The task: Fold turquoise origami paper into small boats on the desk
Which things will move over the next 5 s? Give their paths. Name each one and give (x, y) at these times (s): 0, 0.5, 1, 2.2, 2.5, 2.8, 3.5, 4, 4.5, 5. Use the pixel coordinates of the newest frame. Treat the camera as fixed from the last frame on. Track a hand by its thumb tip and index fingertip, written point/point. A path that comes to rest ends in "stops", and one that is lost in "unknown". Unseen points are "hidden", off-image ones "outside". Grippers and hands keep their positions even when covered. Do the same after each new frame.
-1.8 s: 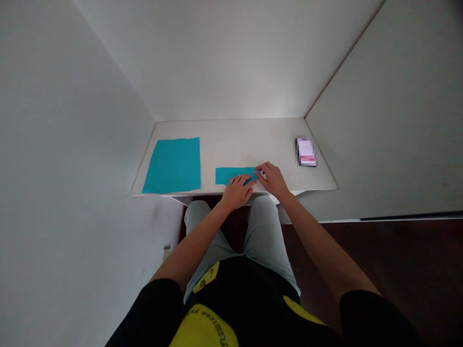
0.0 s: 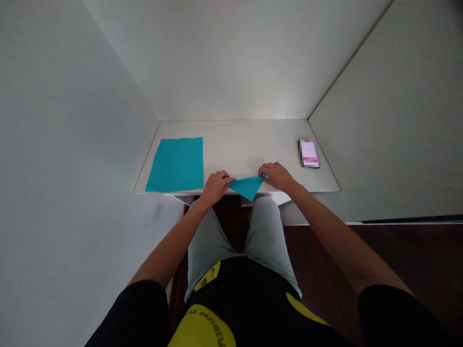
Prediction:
turquoise origami paper: (247, 186) (247, 185) (248, 188) (239, 172) (240, 173) (239, 173) (242, 175) stops
left hand: (229, 183)/(235, 180) (236, 198)/(238, 182) (234, 193)/(237, 184) (257, 189)/(256, 175) (258, 193)/(256, 174) (253, 192)/(253, 177) (227, 182)/(226, 175) (227, 194)/(231, 189) (227, 181)/(230, 181) (236, 186)/(231, 180)
right hand: (262, 176)/(258, 176) (240, 196)/(235, 182) (257, 197)/(260, 177) (259, 183)/(255, 175) (261, 188)/(255, 179) (255, 186)/(253, 175) (253, 191)/(254, 180) (256, 195)/(253, 185) (261, 182)/(260, 179) (255, 183)/(259, 171)

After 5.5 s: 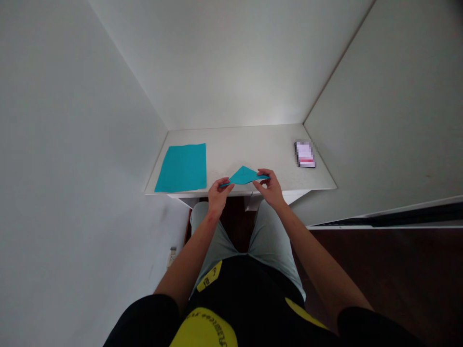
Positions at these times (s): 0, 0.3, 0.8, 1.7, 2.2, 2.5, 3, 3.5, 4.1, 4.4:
turquoise origami paper: (244, 176) (244, 176) (244, 177) (246, 181) (246, 183) (241, 183) (245, 178) (251, 179) stops
left hand: (233, 183)/(227, 179) (231, 183)/(226, 180) (232, 184)/(228, 183) (239, 190)/(233, 188) (240, 190)/(234, 185) (239, 184)/(235, 180) (238, 187)/(240, 178) (243, 177)/(242, 178) (253, 185)/(256, 171) (254, 186)/(255, 172)
right hand: (254, 181)/(258, 170) (253, 183)/(259, 168) (252, 182)/(260, 168) (256, 178)/(265, 166) (255, 178)/(260, 164) (248, 185)/(241, 180) (253, 185)/(246, 181) (260, 175)/(259, 170) (263, 174)/(260, 168) (254, 178)/(252, 171)

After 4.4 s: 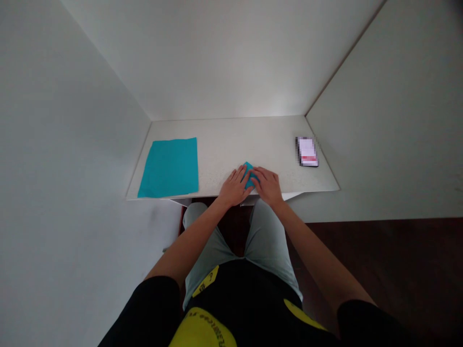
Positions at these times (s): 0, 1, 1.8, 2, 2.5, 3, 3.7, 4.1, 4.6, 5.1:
turquoise origami paper: (249, 175) (250, 177) (249, 183) (249, 181) (249, 183) (251, 181) (240, 171) (248, 178) (243, 176) (238, 177)
left hand: (252, 187)/(252, 171) (239, 176)/(238, 174) (236, 189)/(244, 183) (237, 189)/(244, 183) (243, 193)/(243, 183) (247, 184)/(247, 185) (235, 168)/(231, 164) (242, 177)/(238, 175) (241, 178)/(239, 170) (233, 172)/(234, 171)
right hand: (252, 179)/(249, 171) (260, 179)/(259, 173) (259, 182)/(251, 179) (241, 192)/(238, 179) (260, 187)/(257, 174) (265, 180)/(259, 174) (243, 175)/(242, 172) (244, 178)/(242, 171) (243, 177)/(242, 167) (246, 177)/(241, 175)

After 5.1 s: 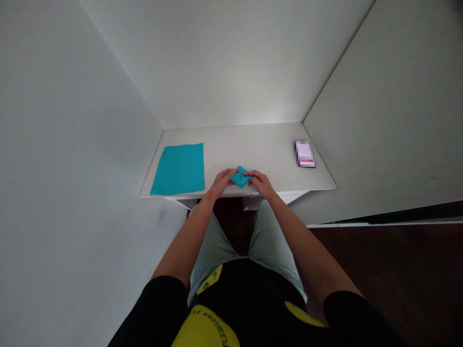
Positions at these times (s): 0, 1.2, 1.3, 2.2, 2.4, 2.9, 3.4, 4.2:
left hand: (236, 172)/(237, 172) (218, 163)/(220, 169) (218, 164)/(219, 169) (218, 169)/(215, 171) (236, 181)/(237, 174) (244, 194)/(242, 180) (238, 193)/(228, 173) (232, 181)/(232, 173)
right hand: (248, 177)/(243, 176) (257, 166)/(260, 169) (257, 166)/(260, 169) (247, 174)/(252, 168) (245, 176)/(252, 165) (238, 183)/(234, 172) (246, 186)/(248, 172) (254, 183)/(256, 169)

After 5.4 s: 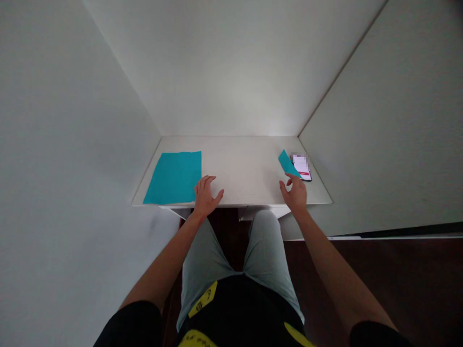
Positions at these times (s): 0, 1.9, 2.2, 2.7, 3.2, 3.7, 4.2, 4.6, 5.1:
turquoise origami paper: (176, 177) (234, 194) (232, 193) (233, 186) (250, 172) (242, 184) (244, 184) (244, 195) (248, 192)
left hand: (220, 188)/(214, 176) (201, 206)/(202, 204) (201, 207)/(202, 207) (198, 215)/(199, 213) (223, 181)/(219, 174) (222, 180)/(222, 182) (225, 186)/(223, 184) (221, 184)/(223, 184) (240, 190)/(241, 182)
right hand: (281, 181)/(284, 174) (250, 211)/(249, 196) (251, 213)/(245, 194) (251, 203)/(245, 199) (266, 179)/(258, 177) (259, 189)/(259, 184) (264, 184)/(265, 186) (268, 185)/(262, 186) (258, 181)/(256, 174)

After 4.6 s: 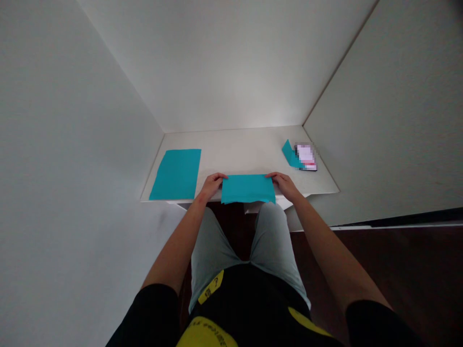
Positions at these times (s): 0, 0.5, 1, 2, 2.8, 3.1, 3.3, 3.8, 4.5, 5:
turquoise origami paper: (248, 188) (252, 185) (248, 180) (243, 179) (243, 179) (242, 178) (242, 179) (242, 179) (241, 179) (237, 180)
left hand: (225, 178)/(227, 178) (244, 184)/(245, 175) (241, 181)/(244, 167) (247, 182)/(240, 167) (248, 184)/(239, 167) (249, 186)/(239, 165) (248, 188)/(241, 169) (246, 187)/(242, 169) (244, 179)/(240, 167) (229, 174)/(223, 167)
right hand: (272, 177)/(266, 179) (262, 173)/(260, 167) (236, 178)/(238, 166) (256, 176)/(263, 162) (249, 175)/(255, 165) (246, 184)/(246, 178) (245, 189)/(244, 182) (241, 185)/(244, 175) (247, 184)/(242, 176) (246, 184)/(242, 176)

